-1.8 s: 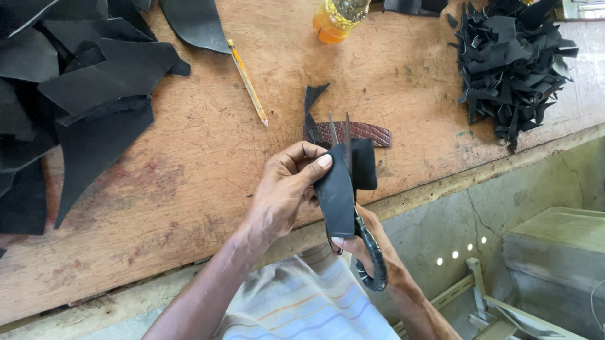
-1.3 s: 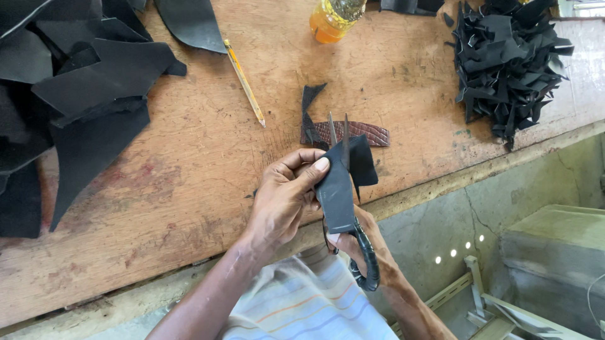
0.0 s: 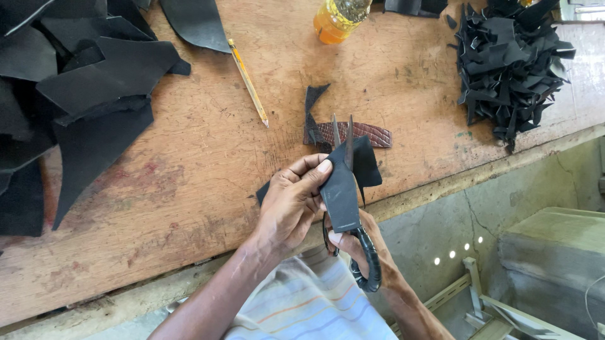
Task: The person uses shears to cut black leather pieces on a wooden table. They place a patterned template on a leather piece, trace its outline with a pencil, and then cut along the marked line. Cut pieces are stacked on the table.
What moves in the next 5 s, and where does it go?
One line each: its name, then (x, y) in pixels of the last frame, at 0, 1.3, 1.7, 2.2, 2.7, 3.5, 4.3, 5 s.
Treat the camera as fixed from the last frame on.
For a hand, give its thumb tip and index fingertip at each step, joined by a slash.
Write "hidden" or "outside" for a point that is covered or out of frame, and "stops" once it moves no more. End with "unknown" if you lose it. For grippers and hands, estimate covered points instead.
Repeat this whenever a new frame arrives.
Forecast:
black-handled shears: (354, 210) (355, 207) (356, 211) (355, 216) (357, 232) (332, 149) stops
tapered black leather piece: (340, 191) (340, 193) (343, 193) (338, 197) (334, 194) (234, 182) (209, 181) (208, 181)
short tapered black leather piece: (263, 194) (263, 194) (263, 194) (263, 194) (263, 194) (263, 194) (273, 181) (264, 189)
left hand: (325, 164)/(335, 160) (330, 153)/(330, 158) (332, 151)/(334, 156) (326, 151)/(330, 158) (329, 150)/(331, 152) (245, 208)/(232, 171) (218, 234)/(230, 200) (225, 235)/(241, 203)
right hand: (331, 234)/(321, 208) (331, 234)/(334, 232) (334, 235)/(334, 234) (332, 235)/(337, 237) (340, 222)/(336, 224) (299, 217)/(315, 183) (281, 209)/(270, 192) (276, 214)/(265, 196)

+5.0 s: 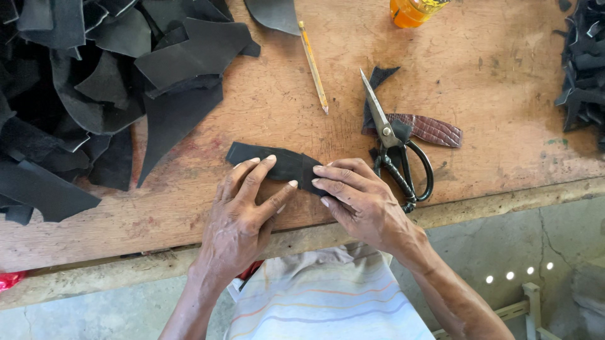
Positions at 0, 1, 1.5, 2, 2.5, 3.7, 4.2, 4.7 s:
yellow glue bottle: (415, 9) (415, 9) (415, 9) (415, 9) (415, 9) (415, 9) (415, 9) outside
tapered black leather piece: (266, 161) (265, 161) (264, 159) (264, 159) (264, 159) (264, 85) (278, 50) (317, 20)
short tapered black leather piece: (318, 176) (324, 181) (324, 181) (324, 181) (313, 178) (280, 149) (242, 111) (272, 17)
left hand: (276, 215)/(294, 187) (287, 207)/(296, 177) (159, 168)/(159, 157) (170, 160)/(177, 153) (182, 163)/(181, 159) (282, 111)/(284, 103) (262, 78)/(249, 70) (276, 12)/outside
right hand: (327, 203)/(318, 183) (346, 185)/(337, 178) (472, 125)/(465, 123) (455, 120)/(448, 121) (302, 159)/(304, 147) (316, 96)/(322, 84) outside outside

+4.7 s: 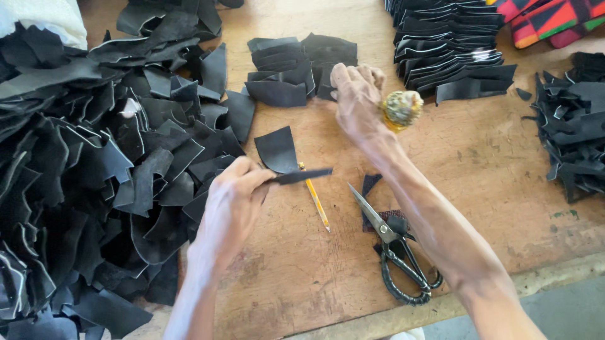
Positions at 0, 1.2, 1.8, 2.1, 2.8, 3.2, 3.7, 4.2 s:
tapered black leather piece: (302, 176) (292, 96) (316, 96) (320, 97) (315, 100) (312, 104) (313, 105) (317, 95)
left hand: (271, 187)/(273, 177) (295, 118)/(288, 84) (300, 106)/(303, 74) (300, 107)/(311, 76) (297, 96)/(299, 79) (297, 90)/(313, 69) (295, 91)/(304, 75) (299, 80)/(304, 68)
right hand: (338, 91)/(336, 85) (339, 101)/(338, 77) (335, 104)/(333, 65) (338, 97)/(337, 77) (328, 83)/(320, 77) (322, 91)/(319, 84) (321, 91)/(318, 82) (334, 83)/(324, 70)

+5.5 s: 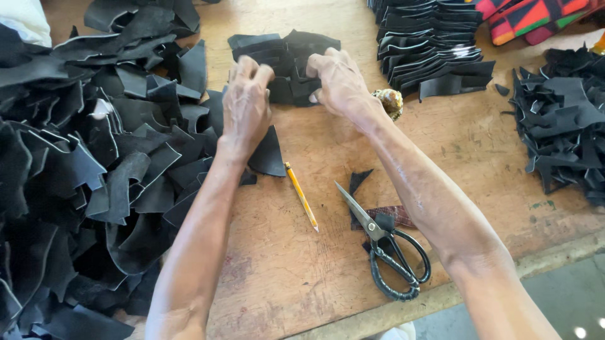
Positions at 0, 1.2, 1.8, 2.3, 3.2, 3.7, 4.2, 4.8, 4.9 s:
yellow glue bottle: (386, 106) (386, 106) (386, 106) (386, 106) (377, 109) (407, 117) stops
tapered black leather piece: (299, 92) (315, 81) stops
thin black leather offcut: (356, 184) (356, 184) (356, 184) (356, 184) (356, 184) (356, 184) (390, 176) (371, 223) (373, 219)
rectangular black leather offcut: (385, 221) (385, 221) (385, 221) (385, 221) (385, 221) (385, 221) (385, 221) (388, 209) (388, 207)
fan-shaped black leather piece: (268, 155) (268, 155) (268, 155) (268, 155) (249, 148) (246, 154) (249, 160) stops
left hand: (265, 88)/(272, 73) (315, 127)/(303, 90) (313, 126)/(299, 91) (313, 127)/(304, 92) (301, 144)/(291, 114) (279, 182)/(274, 159) (278, 180)/(278, 167) (274, 180)/(273, 186) (273, 181)/(272, 186)
right hand: (311, 96)/(309, 71) (297, 71)/(287, 53) (293, 46)/(286, 49) (312, 92)/(304, 52) (362, 134)/(376, 75) (396, 175)/(393, 156) (403, 193)/(403, 191) (385, 216)/(381, 205) (386, 213)/(386, 204)

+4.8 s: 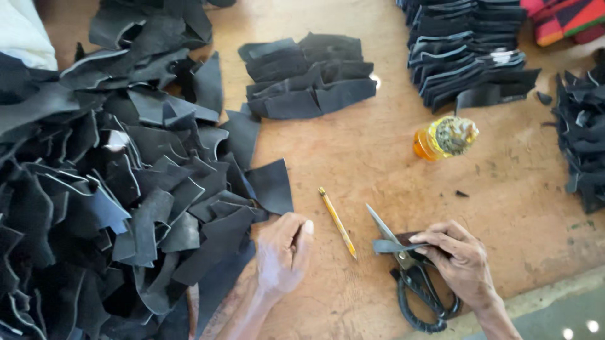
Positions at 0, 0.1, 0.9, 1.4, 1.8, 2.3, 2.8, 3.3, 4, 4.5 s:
black-handled shears: (408, 266) (408, 266) (408, 266) (408, 266) (402, 247) (430, 202) stops
yellow pencil: (338, 223) (338, 223) (338, 223) (338, 223) (338, 223) (338, 223) (349, 219) (367, 200) (367, 195) (369, 193)
thin black leather offcut: (399, 246) (401, 241) (420, 189) (512, 240) hidden hidden hidden hidden hidden hidden
rectangular black leather offcut: (420, 238) (420, 236) (426, 219) (508, 271) hidden hidden hidden hidden hidden hidden
bunch of long black leather scraps: (57, 115) (57, 115) (57, 115) (57, 115) (57, 115) (57, 115) (57, 115) (57, 115) outside (98, 224)
left hand: (306, 222)/(304, 227) (305, 223)/(303, 228) (320, 239)/(316, 241) (325, 235)/(323, 236) (330, 239)/(327, 240) (324, 249)/(321, 245) (322, 270)/(317, 267) (265, 268)/(259, 244) outside (56, 330)/(49, 286)
right hand: (419, 250)/(416, 238) (420, 245)/(420, 237) (439, 207)/(446, 206) (524, 261)/(537, 260) (401, 314)/(419, 272) (375, 266)/(392, 232) (354, 291)/(349, 269) (366, 266)/(359, 253) (357, 258)/(349, 245) (356, 259)/(349, 244)

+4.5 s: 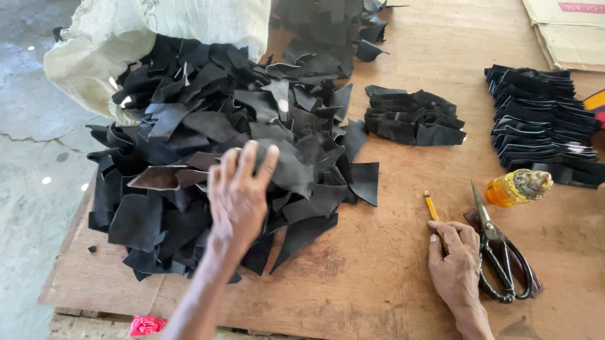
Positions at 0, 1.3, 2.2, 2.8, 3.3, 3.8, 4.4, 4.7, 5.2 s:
black-handled shears: (494, 240) (494, 240) (494, 240) (515, 253) (524, 277) (532, 277) (532, 277) (525, 278) (537, 309)
brown patterned template: (507, 252) (507, 252) (507, 252) (507, 252) (507, 252) (550, 237) (452, 283) (458, 287) (458, 287)
yellow pencil: (436, 222) (460, 222) stops
notched black leather scrap: hidden (329, 190) (352, 238) (352, 238) (352, 238) (402, 255) (406, 256) (397, 229) (391, 217)
angular black leather scrap: hidden hidden hidden (435, 245) (420, 232) (414, 231) stops
left hand: (251, 179)/(274, 144) (262, 135)/(253, 118) (316, 200)/(297, 177) (369, 256)/(366, 238) (400, 241)/(398, 222) (396, 257)/(406, 239) (421, 262)/(423, 236) (418, 234)/(430, 221) (441, 216)/(442, 209)
right hand: (434, 239)/(433, 223) (317, 223)/(324, 188) (454, 260)/(468, 237) (512, 282)/(523, 259) (533, 299)/(547, 279) (568, 259)/(585, 257) (480, 298)/(479, 281) (538, 308)/(562, 296) outside/(523, 322)

